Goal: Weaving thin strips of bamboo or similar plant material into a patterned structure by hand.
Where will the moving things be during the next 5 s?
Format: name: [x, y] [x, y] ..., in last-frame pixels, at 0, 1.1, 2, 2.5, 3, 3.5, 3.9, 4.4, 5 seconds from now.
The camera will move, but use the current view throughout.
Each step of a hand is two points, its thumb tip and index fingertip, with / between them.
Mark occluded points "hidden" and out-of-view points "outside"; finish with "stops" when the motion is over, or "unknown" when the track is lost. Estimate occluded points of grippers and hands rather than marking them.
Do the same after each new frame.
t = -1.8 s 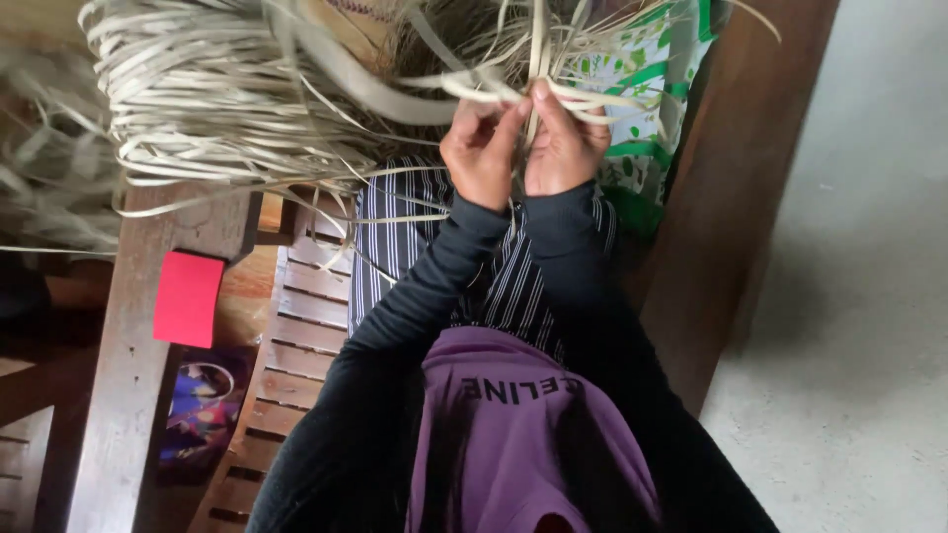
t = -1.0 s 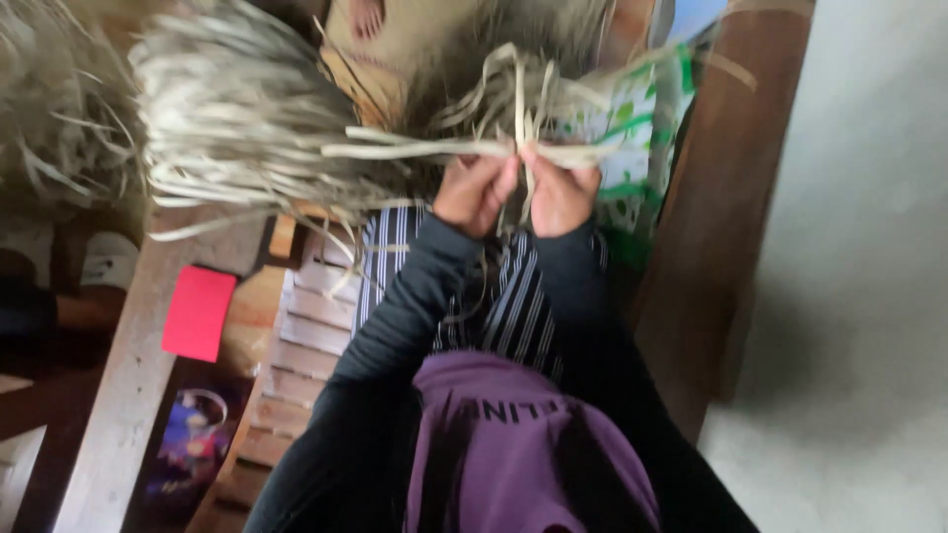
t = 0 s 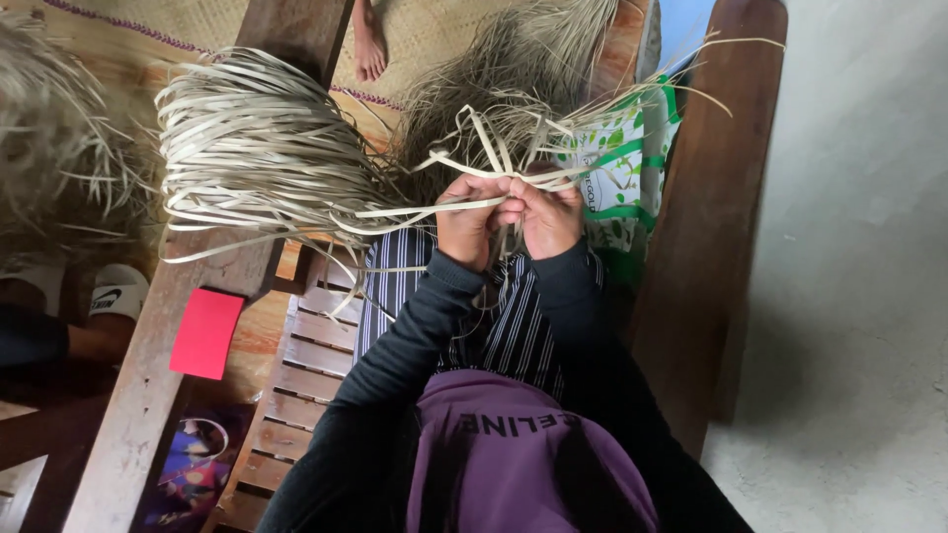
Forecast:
partly woven bunch of pale plant strips: [511, 179] [500, 185] [504, 198] [497, 197] [488, 187] [496, 193] [483, 185] [400, 115] [424, 224]
left hand: [512, 185]/[503, 182] [499, 193]/[486, 195] [505, 195]/[493, 192] [501, 194]/[489, 191] [489, 183]/[480, 182] [506, 188]/[494, 186] [491, 181]/[481, 180] [372, 80]/[382, 98] [430, 223]/[424, 220]
right hand: [513, 180]/[523, 175] [526, 188]/[517, 175] [513, 191]/[522, 201] [501, 203]/[523, 187] [473, 239]/[504, 199] [496, 227]/[502, 225] [476, 236]/[481, 226] [517, 298]/[525, 237] [464, 248]/[471, 218]

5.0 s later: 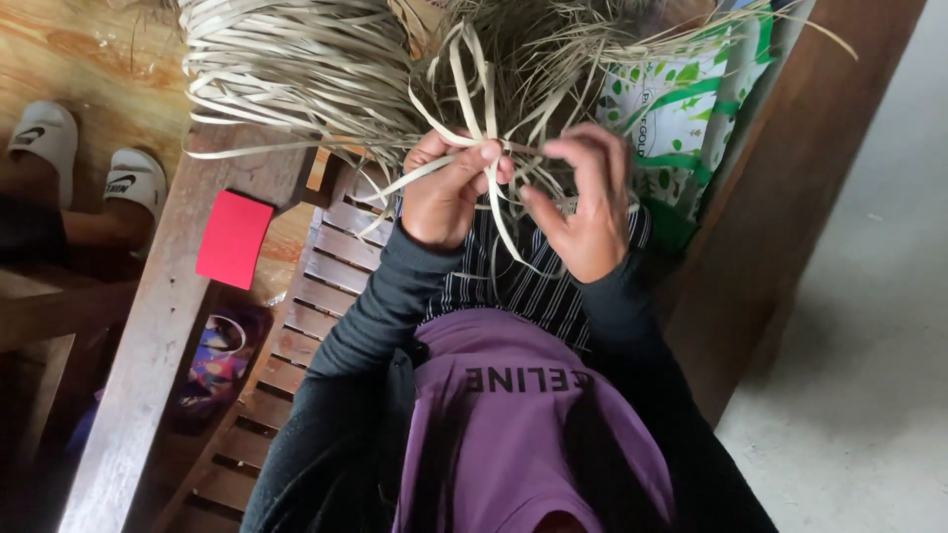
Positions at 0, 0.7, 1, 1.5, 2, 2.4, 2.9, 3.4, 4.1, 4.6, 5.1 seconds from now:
partly woven bunch of pale plant strips: [487, 147] [501, 153] [508, 168] [504, 165] [507, 169] [529, 186] [547, 215] [541, 202] [542, 193] [542, 194] [552, 198]
left hand: [495, 146]/[487, 141] [500, 157]/[502, 153] [513, 168]/[508, 163] [503, 167]/[505, 163] [511, 168]/[510, 166] [536, 187]/[528, 175] [557, 229]/[546, 208] [547, 215]/[538, 191] [542, 204]/[536, 185] [545, 206]/[538, 186] [550, 205]/[545, 188]
right hand: [529, 181]/[548, 146] [531, 175]/[527, 171] [519, 186]/[539, 155] [523, 204]/[542, 183] [526, 199]/[543, 193] [547, 189]/[548, 192] [564, 215]/[567, 216] [550, 213]/[559, 213] [555, 194]/[565, 186] [554, 196]/[562, 191] [560, 202]/[561, 185]

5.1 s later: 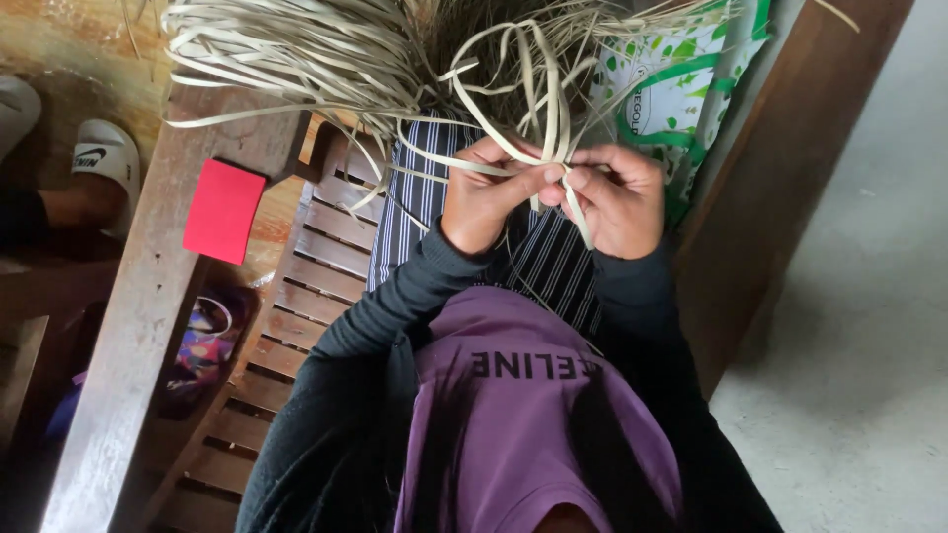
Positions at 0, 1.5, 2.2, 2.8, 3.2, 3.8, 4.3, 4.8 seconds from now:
partly woven bunch of pale plant strips: [557, 166] [571, 162] [575, 154] [575, 160] [572, 163] [568, 165] [576, 152] [575, 153]
left hand: [557, 172]/[552, 155] [568, 168]/[569, 154] [574, 168]/[573, 155] [580, 177]/[578, 158] [579, 187]/[575, 163] [584, 180]/[572, 163] [558, 172]/[563, 146] [556, 158]/[570, 148]
right hand: [564, 171]/[566, 154] [586, 158]/[587, 160] [579, 153]/[590, 148] [586, 154]/[591, 155] [585, 160]/[592, 157] [584, 168]/[595, 162] [589, 157]/[600, 163] [584, 158]/[596, 155]

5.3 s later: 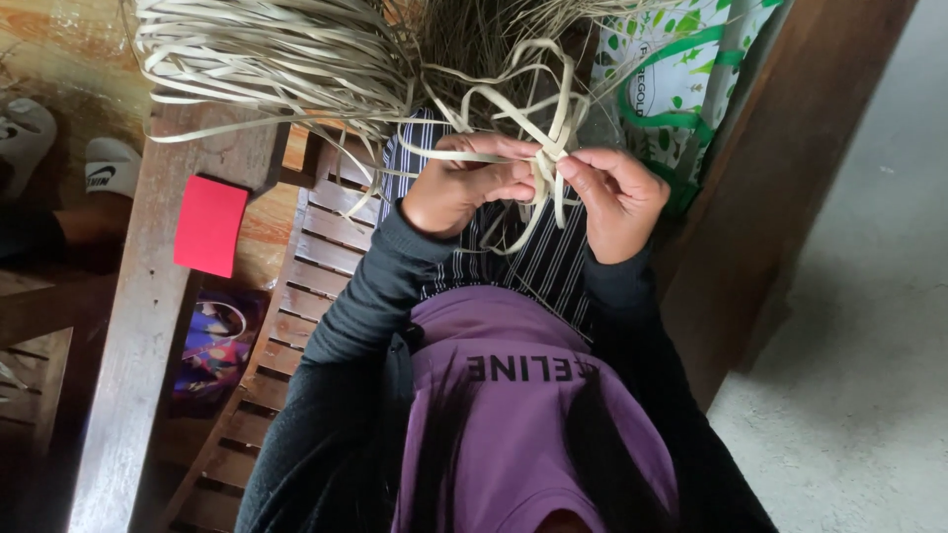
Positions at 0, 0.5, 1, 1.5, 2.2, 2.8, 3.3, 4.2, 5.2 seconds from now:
partly woven bunch of pale plant strips: [551, 152] [549, 150] [555, 137] [559, 140] [564, 138] [581, 117] [635, 98] [582, 127] [564, 122]
left hand: [528, 171]/[539, 153] [543, 174]/[540, 156] [543, 155]/[542, 149] [536, 154]/[547, 145] [540, 167]/[558, 140] [563, 129]/[569, 111] [619, 121]/[624, 103] [575, 123]/[572, 110] [556, 120]/[543, 113]
right hand: [560, 160]/[575, 154] [554, 157]/[566, 152] [568, 141]/[566, 146] [575, 140]/[576, 152] [581, 133]/[583, 145] [594, 124]/[598, 135] [658, 97]/[654, 113] [597, 129]/[601, 145] [571, 133]/[579, 123]

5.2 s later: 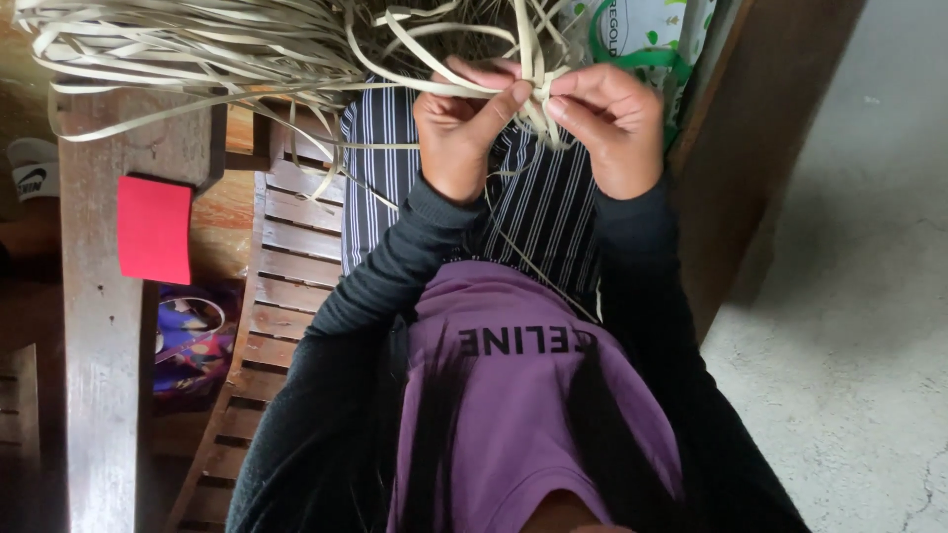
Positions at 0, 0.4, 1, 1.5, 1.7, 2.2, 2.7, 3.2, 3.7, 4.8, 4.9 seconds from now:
partly woven bunch of pale plant strips: [536, 90] [531, 90] [535, 93] [536, 97] [537, 99] [531, 104] [522, 113] [524, 125] [524, 119] [544, 120] [544, 120]
left hand: [528, 91]/[512, 84] [523, 89]/[522, 75] [528, 98]/[529, 87] [522, 97]/[524, 92] [526, 101]/[535, 94] [533, 102]/[522, 96] [516, 103]/[504, 90] [506, 109]/[502, 93] [504, 102]/[498, 88] [544, 123]/[523, 117] [546, 120]/[523, 117]
right hand: [545, 101]/[553, 89] [540, 98]/[560, 73] [551, 97]/[543, 84] [547, 96]/[558, 98] [544, 97]/[540, 69] [526, 112]/[511, 138] [538, 118]/[516, 102] [540, 131]/[511, 100] [566, 111]/[509, 100] [548, 117]/[575, 114] [543, 125]/[572, 121]

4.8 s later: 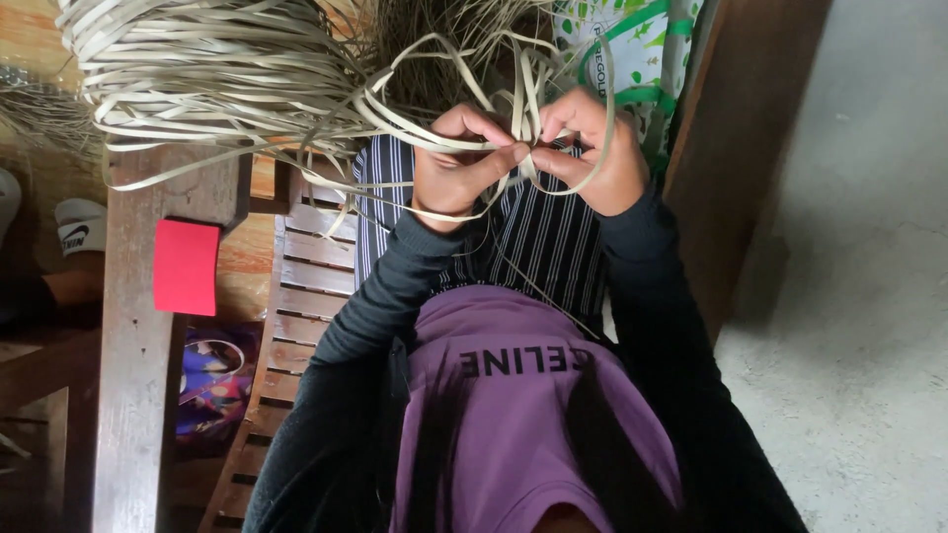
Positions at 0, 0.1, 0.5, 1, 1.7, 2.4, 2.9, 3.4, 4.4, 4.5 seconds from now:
partly woven bunch of pale plant strips: [526, 148] [525, 147] [520, 143] [507, 120] [520, 114] [502, 116] [513, 100] [518, 82] [515, 55] [549, 53]
left hand: [525, 150]/[506, 146] [527, 147]/[506, 146] [516, 141]/[493, 133] [513, 115]/[493, 111] [522, 106]/[516, 104] [500, 113]/[475, 132] [514, 12]/[516, 29] unknown
right hand: [530, 146]/[553, 141] [526, 152]/[551, 147] [538, 133]/[534, 138] [513, 157]/[509, 142] [500, 155]/[506, 102] [517, 129]/[511, 126] [511, 128]/[525, 100] [522, 114]/[515, 91] [539, 50]/[525, 72] [566, 97]/[576, 64]

